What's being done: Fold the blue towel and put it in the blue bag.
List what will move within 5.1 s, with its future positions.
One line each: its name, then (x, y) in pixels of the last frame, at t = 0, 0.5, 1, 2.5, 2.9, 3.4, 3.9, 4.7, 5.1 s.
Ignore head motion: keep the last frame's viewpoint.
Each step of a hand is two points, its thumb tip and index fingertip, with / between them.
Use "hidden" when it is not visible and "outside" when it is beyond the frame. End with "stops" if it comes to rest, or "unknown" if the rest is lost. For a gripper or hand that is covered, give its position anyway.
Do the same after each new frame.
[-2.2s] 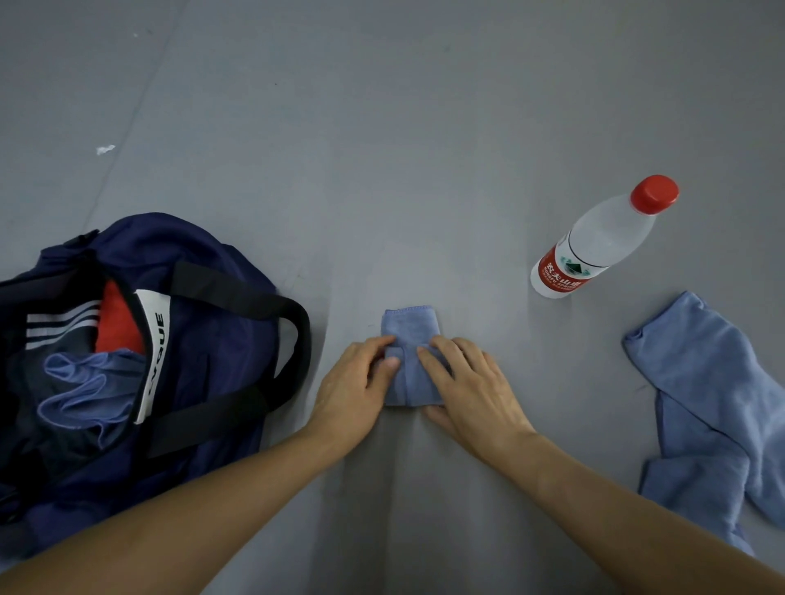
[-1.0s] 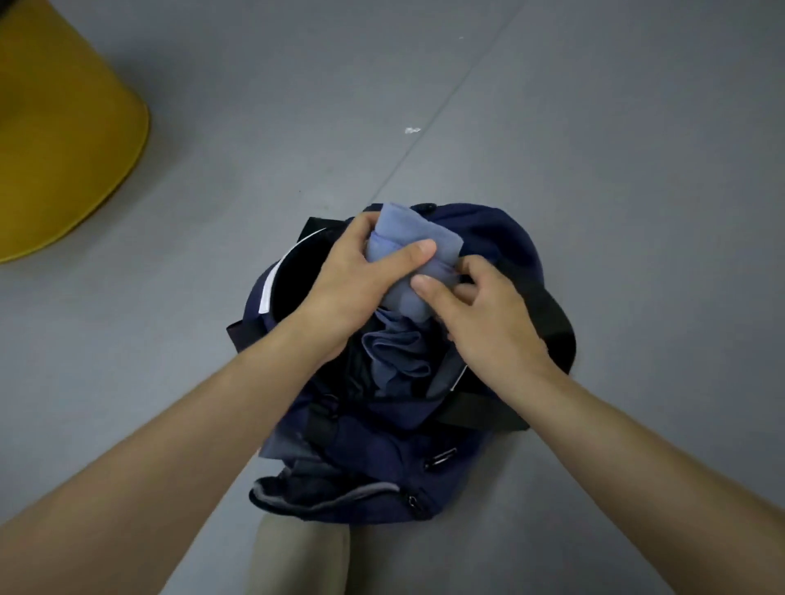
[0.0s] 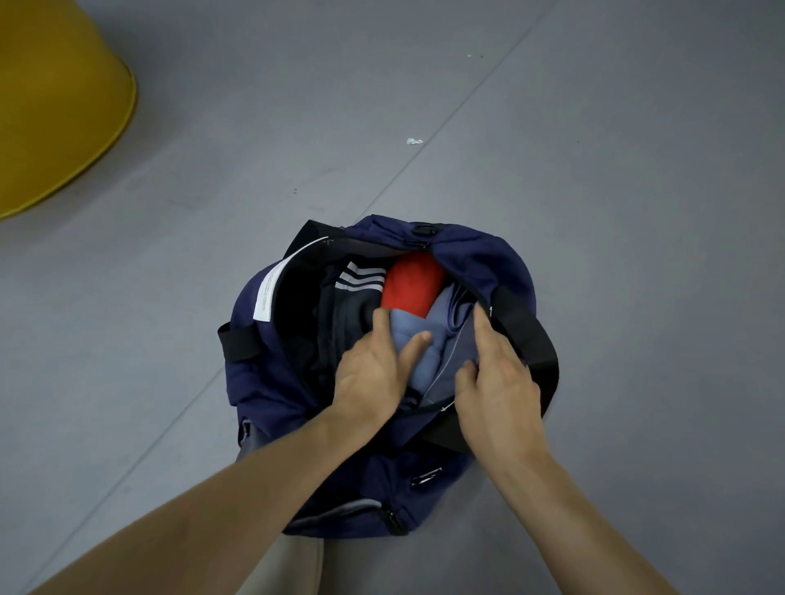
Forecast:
left hand: (427, 333)/(392, 325) (423, 348)/(406, 305) (421, 338)/(411, 291) outside outside outside unknown
right hand: (471, 360)/(481, 302) (455, 359)/(479, 296) (456, 360)/(487, 299) outside outside unknown

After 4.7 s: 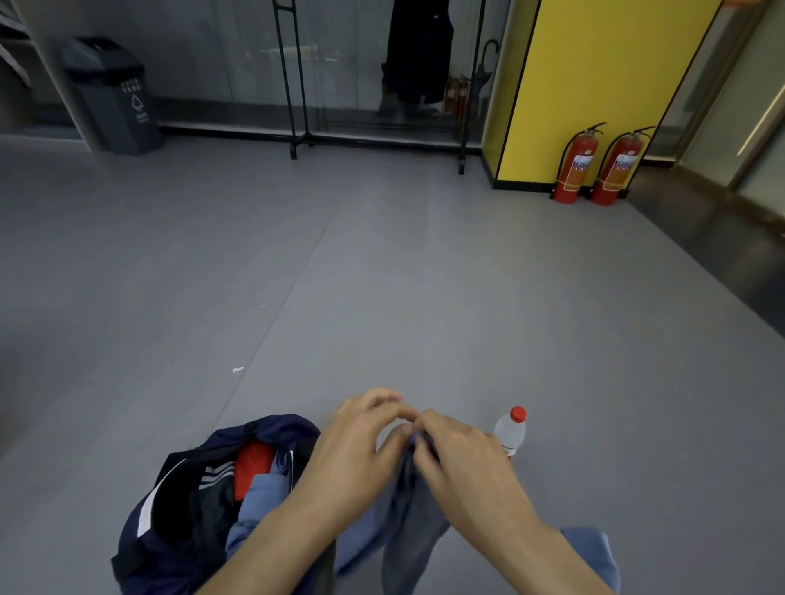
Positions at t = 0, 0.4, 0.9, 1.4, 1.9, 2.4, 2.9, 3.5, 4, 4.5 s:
blue towel: (405, 509) (437, 512) (408, 439) (417, 496) (403, 466) (420, 473) (441, 342) (429, 426) (418, 549) (417, 535)
left hand: (412, 419)/(423, 415) (424, 432)/(428, 435) (378, 389)/(386, 399) (421, 390)/(431, 380) (369, 349)/(373, 355) (319, 371)/(331, 373) (343, 223)/(347, 231) (349, 460)/(351, 464) outside (399, 469)/(390, 443)
right hand: (418, 433)/(421, 446) (429, 432)/(430, 437) (468, 401)/(469, 414) (435, 389)/(429, 391) (472, 425)/(486, 445) (558, 414)/(556, 423) (551, 237)/(543, 239) (507, 483)/(505, 481) outside (432, 474)/(438, 452)

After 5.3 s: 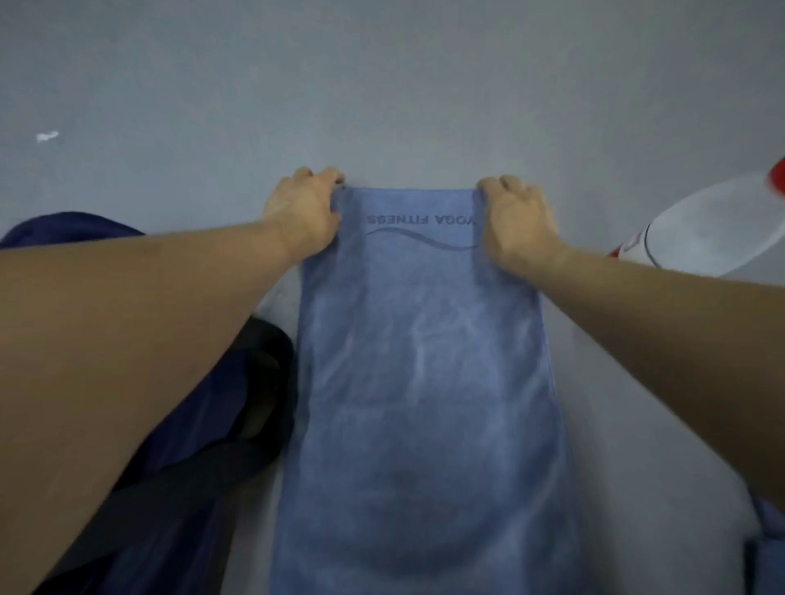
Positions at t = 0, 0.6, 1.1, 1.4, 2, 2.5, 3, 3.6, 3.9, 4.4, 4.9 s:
blue towel: (423, 411) (421, 376) (432, 443) (449, 516) (450, 526) (450, 526) (457, 498) (450, 517) (444, 517) (447, 449) (454, 448)
left hand: (336, 211)/(337, 180) (322, 167)/(305, 160) (260, 287)/(256, 276) outside (403, 443)/(394, 372) (357, 365)/(361, 324) (331, 332)/(327, 327) (268, 536)/(274, 522) (365, 544)/(356, 496) (432, 455)/(418, 388) (357, 383)/(363, 365)
right hand: (495, 220)/(486, 194) (527, 160)/(522, 153) (623, 236)/(605, 233) outside (460, 454)/(461, 391) (533, 366)/(520, 335) (558, 343)/(554, 337) (625, 561)/(600, 549) (528, 581)/(529, 548) (510, 489)/(492, 415) (559, 401)/(551, 385)

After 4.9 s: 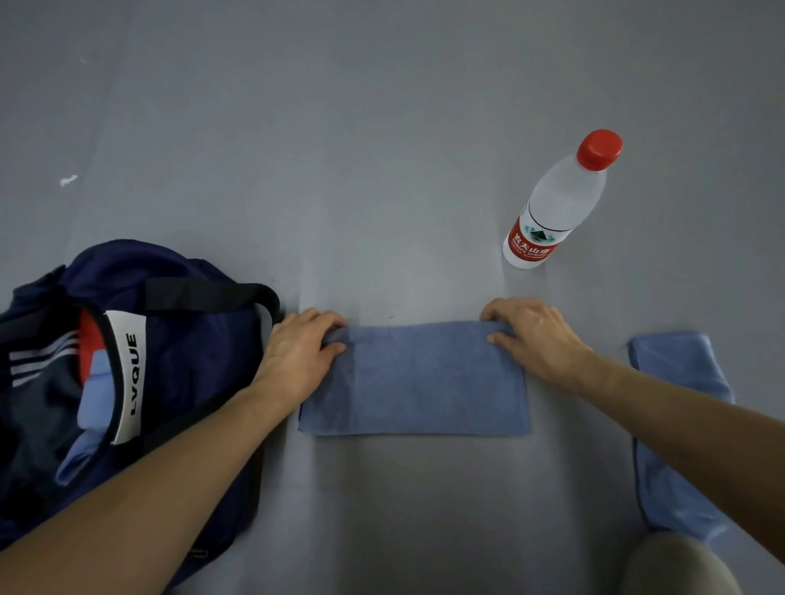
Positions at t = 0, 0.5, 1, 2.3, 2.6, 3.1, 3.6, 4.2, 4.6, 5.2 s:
blue towel: (417, 379) (421, 382) (411, 398) (393, 326) (391, 322) (390, 315) (397, 345) (395, 335) (396, 336) (255, 270)
left hand: (340, 342)/(343, 328) (320, 408)/(333, 388) (390, 393)/(353, 358) (402, 351)/(404, 337) (407, 353)/(398, 333) (419, 386)/(402, 341) (390, 369)/(383, 360) (406, 375)/(389, 322) (393, 342)/(386, 345) (272, 254)/(262, 249)
right hand: (494, 335)/(487, 325) (527, 385)/(517, 379) (469, 411)/(442, 390) (421, 357)/(458, 372) (420, 348)/(429, 332) (436, 383)/(414, 339) (410, 369)/(417, 331) (423, 376)/(416, 328) (414, 342)/(411, 312) (271, 283)/(279, 286)

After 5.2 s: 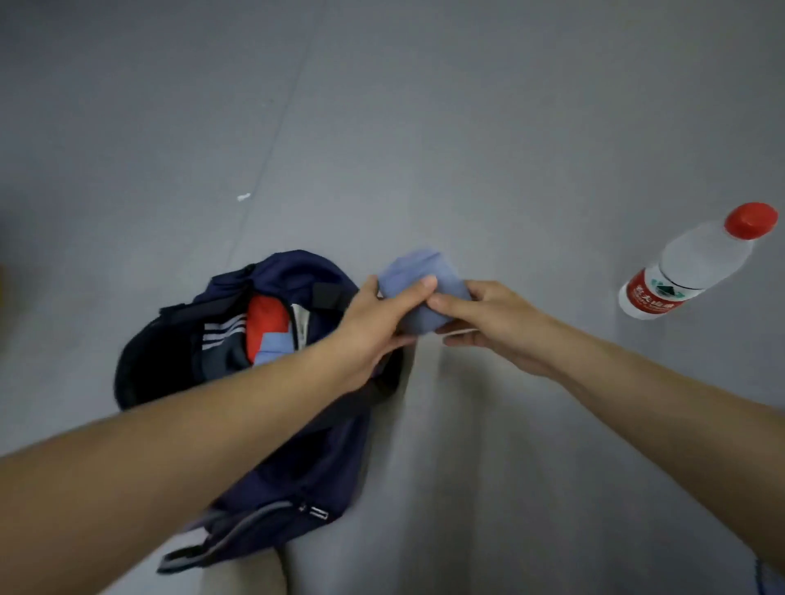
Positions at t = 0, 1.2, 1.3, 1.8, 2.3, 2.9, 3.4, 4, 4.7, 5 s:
blue towel: (423, 290) (260, 343) (264, 345) (260, 337) (232, 342) stops
blue towel: (771, 577) (771, 577) (771, 577) (771, 577) (771, 577) (771, 577) (771, 577) (775, 505) outside hidden
left hand: (433, 278)/(416, 272) (245, 341)/(231, 324) (250, 343)/(236, 326) (250, 347)/(237, 313) (287, 342)/(277, 292) outside (758, 508)/(781, 462) (739, 443)/(768, 434) outside unknown
right hand: (427, 300)/(425, 303) (289, 340)/(293, 301) (293, 341)/(299, 299) (269, 360)/(286, 297) (312, 371)/(318, 302) outside outside (778, 466)/outside outside unknown

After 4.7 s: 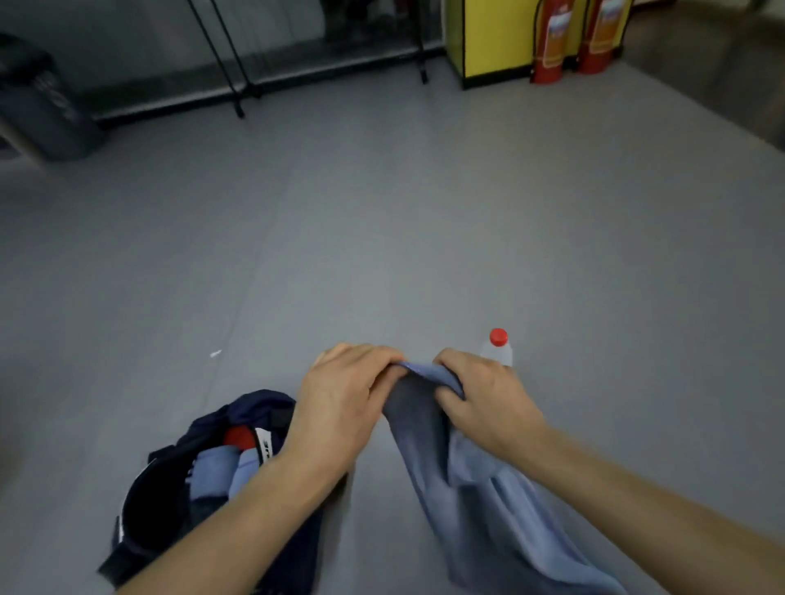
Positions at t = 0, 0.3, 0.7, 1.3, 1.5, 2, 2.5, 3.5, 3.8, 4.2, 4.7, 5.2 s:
blue towel: (472, 485) (374, 419) (324, 391) (338, 388) (346, 386) (356, 385) (354, 381) (385, 235) (414, 327) (419, 421) (426, 464) (426, 464)
left hand: (395, 365)/(398, 367) (258, 334)/(276, 332) (178, 359)/(195, 359) (171, 332)/(187, 333) (167, 324)/(181, 324) (162, 323)/(173, 323) (161, 317)/(180, 309) (202, 218)/(205, 228) (301, 392)/(306, 391) (358, 534)/(363, 516) (372, 530)/(369, 531) (375, 372)/(368, 350)
right hand: (444, 386)/(436, 382) (419, 342)/(412, 347) (409, 353)/(391, 356) (400, 327)/(390, 328) (437, 321)/(414, 315) (423, 306)/(409, 303) (420, 279)/(427, 297) (473, 166)/(461, 167) (488, 382)/(478, 375) (492, 512)/(492, 511) (465, 518)/(472, 517) (424, 361)/(430, 343)

